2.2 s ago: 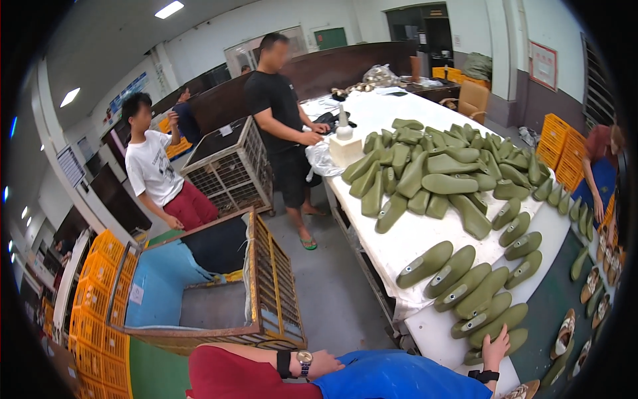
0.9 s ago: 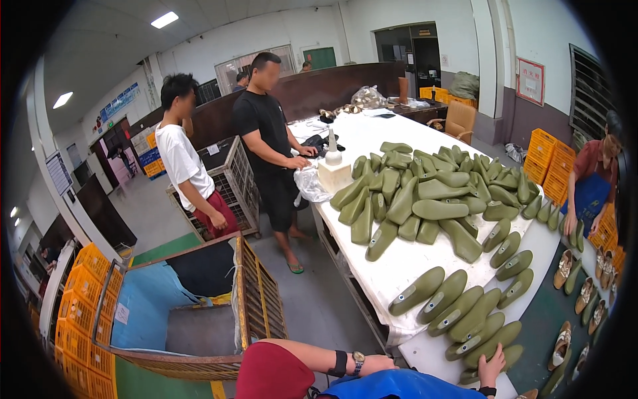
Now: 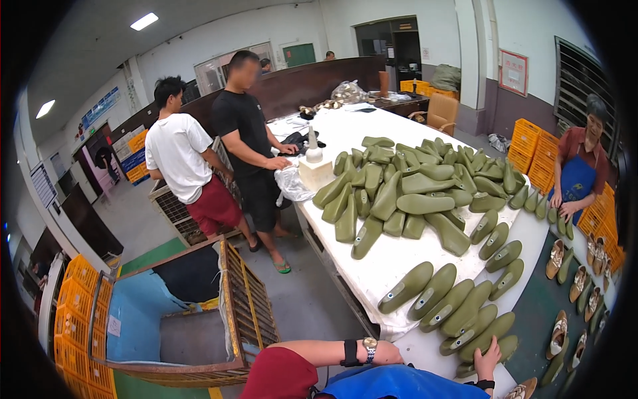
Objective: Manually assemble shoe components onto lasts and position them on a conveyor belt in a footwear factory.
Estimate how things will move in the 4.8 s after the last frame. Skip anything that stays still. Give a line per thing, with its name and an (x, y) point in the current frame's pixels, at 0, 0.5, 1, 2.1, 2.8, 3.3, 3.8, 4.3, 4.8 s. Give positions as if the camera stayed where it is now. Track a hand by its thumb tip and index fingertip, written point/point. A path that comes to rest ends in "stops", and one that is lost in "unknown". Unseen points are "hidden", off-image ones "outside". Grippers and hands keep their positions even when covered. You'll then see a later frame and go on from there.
green plastic shoe last: (495, 354) (495, 354) (495, 354) (495, 354) (491, 356) (533, 339) (548, 321) (553, 328) (553, 328)
left hand: (392, 368)/(394, 364) (453, 337)/(470, 317) (462, 350)/(478, 321) (463, 346)/(474, 326) (459, 344)/(469, 323) (465, 339)/(473, 329) (461, 341)/(468, 332) (470, 338)/(476, 329) (467, 344)/(473, 335)
right hand: (477, 354)/(495, 337) (476, 353)/(495, 337) (475, 355)/(494, 339) (472, 353)/(493, 339) (465, 370)/(486, 356) (542, 333)/(544, 330) (546, 335)/(551, 327) (482, 333)/(487, 329) (478, 354)/(500, 341)

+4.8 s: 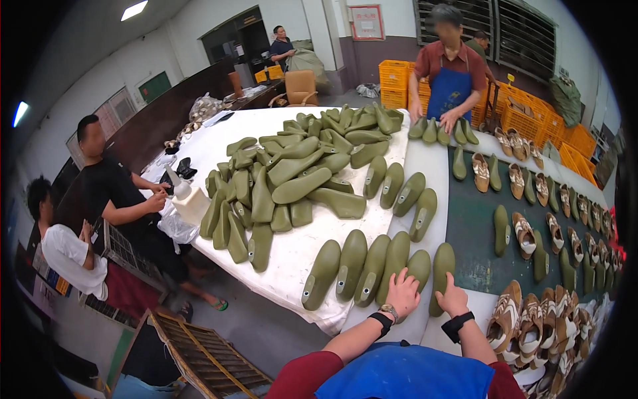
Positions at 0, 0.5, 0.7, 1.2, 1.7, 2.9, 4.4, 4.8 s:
green plastic shoe last: (442, 276) (453, 264) (484, 223) (481, 223) (456, 229) (472, 233) stops
green plastic shoe last: (416, 276) (416, 276) (416, 276) (416, 276) (416, 276) (423, 287) (431, 284) (493, 254)
left hand: (417, 293)/(418, 282) (411, 288)/(409, 277) (411, 294)/(411, 282) (405, 298)/(407, 284) (410, 299)/(410, 287) (398, 289)/(393, 275) (406, 299)/(408, 291) (405, 300)/(406, 292)
right hand: (436, 294)/(451, 271) (464, 255)/(463, 256) (488, 227)/(498, 218) (475, 239)/(484, 225) (452, 249)/(460, 230) (403, 306)/(410, 289) (422, 316)/(432, 296) (497, 254)/(492, 257)

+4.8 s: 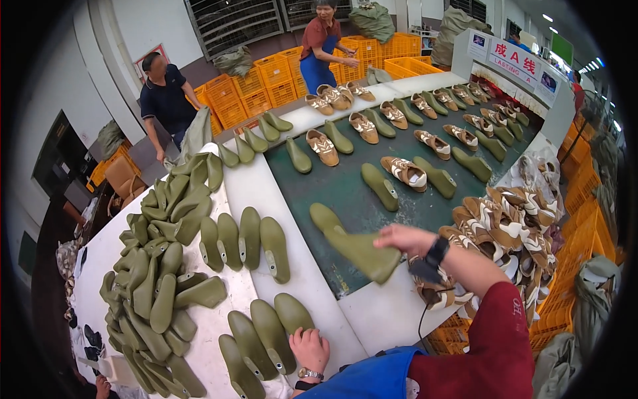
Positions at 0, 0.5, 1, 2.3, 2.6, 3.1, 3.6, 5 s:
green plastic shoe last: (367, 254) (328, 200) (307, 291) stops
brown and white sneaker upper: (429, 285) (429, 285) (429, 285) (356, 322) (399, 333) (435, 332) (394, 327) (380, 319)
left hand: (322, 338)/(318, 331) (323, 342)/(318, 335) (318, 340)/(311, 328) (345, 334)/(334, 312) (361, 341)/(359, 331) (396, 332)/(395, 317) (371, 334)/(376, 326) (385, 337)/(379, 331)
right hand: (373, 243)/(372, 244) (336, 195)/(338, 198) (315, 315)/(315, 297) (356, 336)/(352, 315) (361, 342)/(361, 330) (403, 335)/(405, 327) (387, 338)/(381, 338) (390, 333)/(388, 322)

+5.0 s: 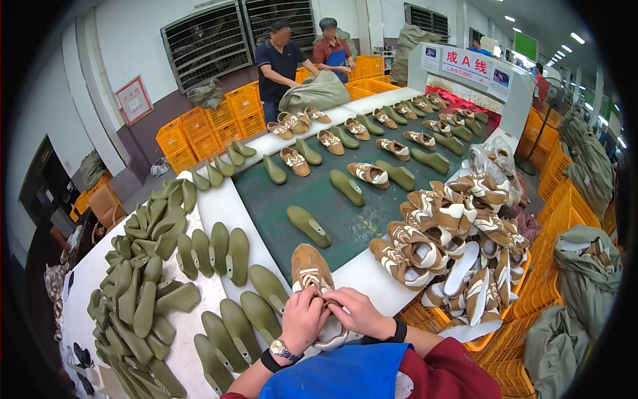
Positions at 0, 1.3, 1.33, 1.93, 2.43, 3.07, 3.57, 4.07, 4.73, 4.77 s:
brown and white sneaker upper: (316, 289) (309, 306) (302, 309) (265, 334) (265, 332) (268, 329) (271, 329) (270, 328) (264, 322) (262, 320)
left hand: (329, 312)/(322, 305) (315, 312)/(310, 305) (311, 314)/(306, 307) (279, 335)/(270, 326) (280, 333)/(270, 325) (280, 330)/(271, 324) (283, 331)/(272, 322) (283, 332)/(273, 322) (277, 327)/(268, 318) (276, 326)/(267, 317)
right hand: (332, 307)/(327, 295) (331, 308)/(318, 299) (327, 310)/(311, 300) (284, 327)/(277, 325) (285, 326)/(267, 321) (287, 327)/(270, 323) (288, 328)/(271, 321) (289, 328)/(273, 322) (282, 323)/(266, 318) (281, 322)/(265, 317)

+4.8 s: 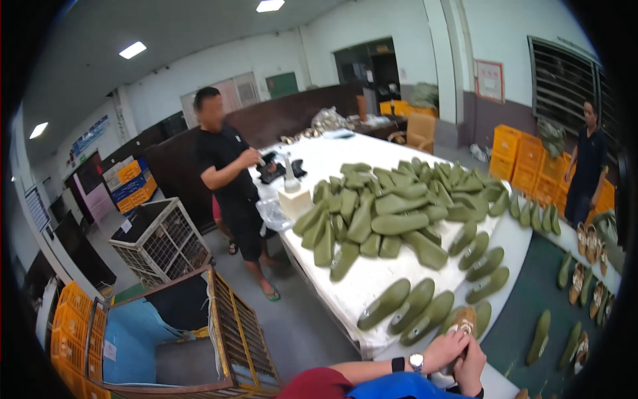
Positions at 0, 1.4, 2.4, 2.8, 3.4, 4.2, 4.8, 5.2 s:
green plastic shoe last: (481, 317) (481, 317) (481, 317) (481, 317) (481, 317) (479, 331) (520, 319) (523, 329)
brown and white sneaker upper: (460, 335) (463, 337) (529, 336) (582, 327) (575, 320) (572, 334) stops
left hand: (456, 348)/(463, 338) (453, 352)/(462, 342) (491, 353)/(508, 331) (453, 357)/(464, 341) (453, 361)/(464, 336) (437, 351)/(442, 341) (433, 353)/(438, 346) (434, 349)/(440, 341)
right hand: (462, 351)/(464, 337) (458, 357)/(464, 343) (490, 367)/(498, 360) (568, 340)/(574, 337) (555, 336)/(559, 327) (468, 346)/(485, 335) (502, 337)/(517, 325) (488, 395)/(489, 396)

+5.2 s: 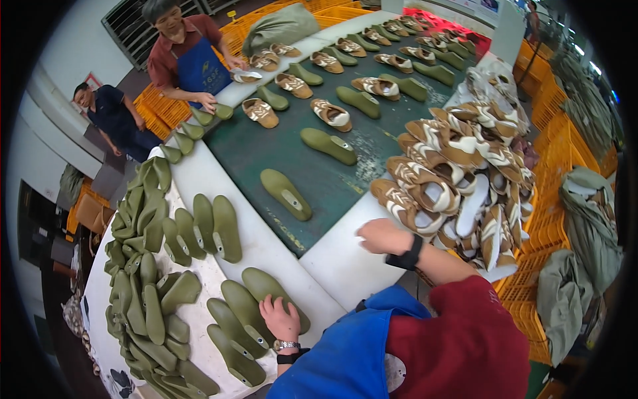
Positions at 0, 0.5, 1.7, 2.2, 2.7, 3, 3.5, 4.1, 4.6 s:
brown and white sneaker upper: (404, 206) (367, 238) (341, 276) (341, 285) (313, 290) (308, 291) (310, 299) (308, 291) (307, 287)
left hand: (289, 306)/(281, 299) (298, 300)/(284, 286) (321, 283)/(316, 276) (341, 292)/(337, 285) (314, 293)/(309, 287) (308, 295)/(303, 290) (289, 302)/(286, 295) (309, 297)/(313, 288) (296, 286)/(300, 285)
right hand: (364, 243)/(367, 240) (377, 254)/(375, 249) (513, 216)/(515, 214) (354, 298)/(345, 281) (331, 287)/(319, 286) (331, 287)/(316, 290) (333, 300)/(334, 303) (326, 282)/(316, 270) (332, 281)/(326, 271)

